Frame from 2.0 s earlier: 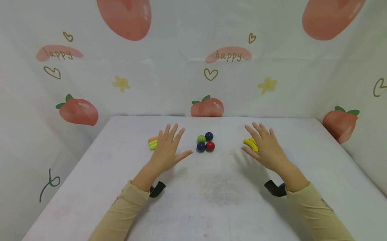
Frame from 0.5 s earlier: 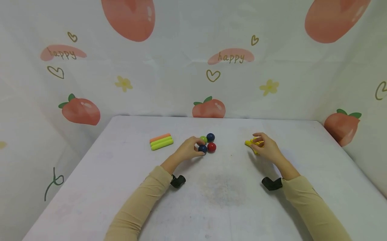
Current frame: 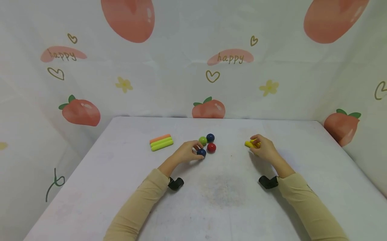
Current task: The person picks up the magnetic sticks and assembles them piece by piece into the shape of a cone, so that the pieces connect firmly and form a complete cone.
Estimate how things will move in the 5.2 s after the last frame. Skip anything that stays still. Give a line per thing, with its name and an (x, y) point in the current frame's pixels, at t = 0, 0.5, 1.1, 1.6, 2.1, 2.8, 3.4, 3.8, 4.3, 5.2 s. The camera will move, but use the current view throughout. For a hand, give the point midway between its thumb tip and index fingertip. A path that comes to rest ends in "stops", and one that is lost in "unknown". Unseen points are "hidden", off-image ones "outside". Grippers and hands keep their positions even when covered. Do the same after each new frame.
dark blue magnetic ball: (201, 153) (202, 156) (207, 159) (210, 164) (211, 167) (215, 167) (222, 165) (225, 165) (225, 174) (225, 180)
curved yellow magnetic stick: (252, 145) (250, 148) (240, 152) (228, 163) (225, 167) (220, 184) (213, 181) (215, 178) (213, 180) (211, 184)
left hand: (201, 154) (202, 157) (205, 160) (209, 165) (210, 168) (215, 168) (214, 170) (210, 180) (206, 181) (204, 183)
right hand: (251, 145) (250, 149) (240, 154) (226, 165) (223, 169) (216, 174) (219, 167) (222, 168) (234, 161) (254, 147)

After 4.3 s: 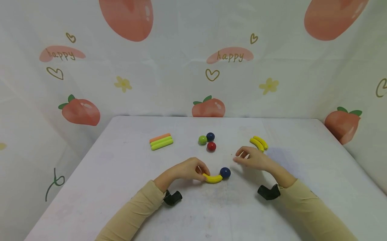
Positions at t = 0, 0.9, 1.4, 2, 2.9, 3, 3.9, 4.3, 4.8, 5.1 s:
dark blue magnetic ball: (225, 173) (225, 179) (225, 179) (226, 178) (230, 178) stops
curved yellow magnetic stick: (213, 179) (211, 184) (211, 183) (213, 183) (217, 185) (219, 185) (224, 191) stops
curved yellow magnetic stick: (258, 144) (255, 145) (248, 152) (236, 161) (231, 163) (231, 162) (226, 164) stops
left hand: (206, 180) (204, 182) (204, 181) (205, 181) (210, 185) (211, 186) (211, 159) (211, 146) (213, 151) (211, 154)
right hand: (235, 160) (255, 146) (246, 152) (234, 159) (227, 163) (226, 163) (225, 166) stops

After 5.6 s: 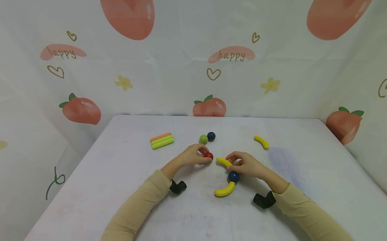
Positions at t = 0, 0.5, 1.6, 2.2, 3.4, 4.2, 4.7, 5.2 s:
dark blue magnetic ball: (233, 177) (233, 177) (212, 184) (210, 178) (206, 181) stops
curved yellow magnetic stick: (227, 191) (227, 192) (198, 181) (199, 172) (202, 168) stops
curved yellow magnetic stick: (226, 163) (225, 163) (224, 176) (225, 176) (222, 185) stops
curved yellow magnetic stick: (262, 141) (262, 141) (262, 141) (262, 141) (262, 141) (261, 140) (261, 142) (255, 147)
red magnetic ball: (209, 157) (211, 159) (223, 159) (230, 161) (231, 172) stops
left hand: (208, 157) (210, 161) (220, 158) (207, 158) (204, 164) stops
right hand: (225, 165) (224, 165) (222, 161) (227, 163) (232, 167) (261, 140) (259, 143) (253, 147)

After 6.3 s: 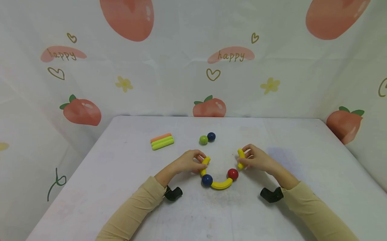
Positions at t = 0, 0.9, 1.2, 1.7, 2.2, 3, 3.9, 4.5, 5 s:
dark blue magnetic ball: (207, 180) (207, 181) (208, 183) (209, 185) (215, 188) (220, 190) stops
curved yellow magnetic stick: (203, 167) (203, 168) (203, 169) (204, 171) (206, 175) (207, 181) stops
curved yellow magnetic stick: (223, 185) (223, 186) (224, 187) (225, 186) (230, 185) (234, 185) stops
curved yellow magnetic stick: (242, 158) (237, 160) (233, 159) (230, 158) (226, 158) (225, 159) stops
left hand: (205, 164) (205, 164) (206, 164) (208, 165) (208, 167) (205, 173) (200, 147) (204, 140) (202, 144)
right hand: (239, 157) (233, 159) (229, 160) (226, 160) stops

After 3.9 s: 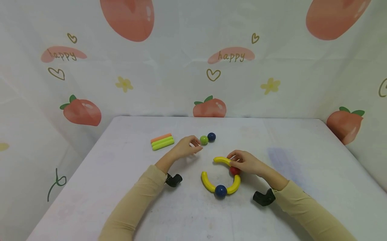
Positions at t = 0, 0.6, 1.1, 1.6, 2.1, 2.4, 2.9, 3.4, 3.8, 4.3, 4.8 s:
green magnetic ball: (204, 140) (204, 140) (203, 143) (203, 151) (206, 159) (207, 162) (208, 164) stops
left hand: (200, 148) (204, 140) (202, 144) (203, 152) (205, 160) (206, 163) (208, 165) (208, 165) (203, 169) (203, 182) (203, 175)

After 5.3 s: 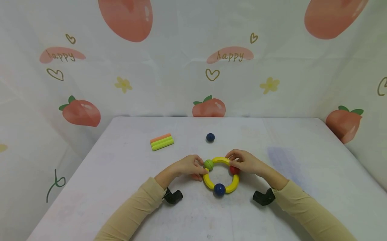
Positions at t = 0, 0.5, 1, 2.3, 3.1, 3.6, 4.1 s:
dark blue magnetic ball: (220, 189) (213, 185) (208, 178) (207, 174) stops
curved yellow magnetic stick: (207, 181) (204, 173) (206, 163) (207, 160) stops
curved yellow magnetic stick: (234, 185) (229, 186) (223, 183) (219, 182) stops
green magnetic ball: (209, 165) (210, 160) (215, 155) stops
left hand: (204, 170) (204, 164) (207, 161) (205, 161) (190, 148) (167, 139) (159, 141)

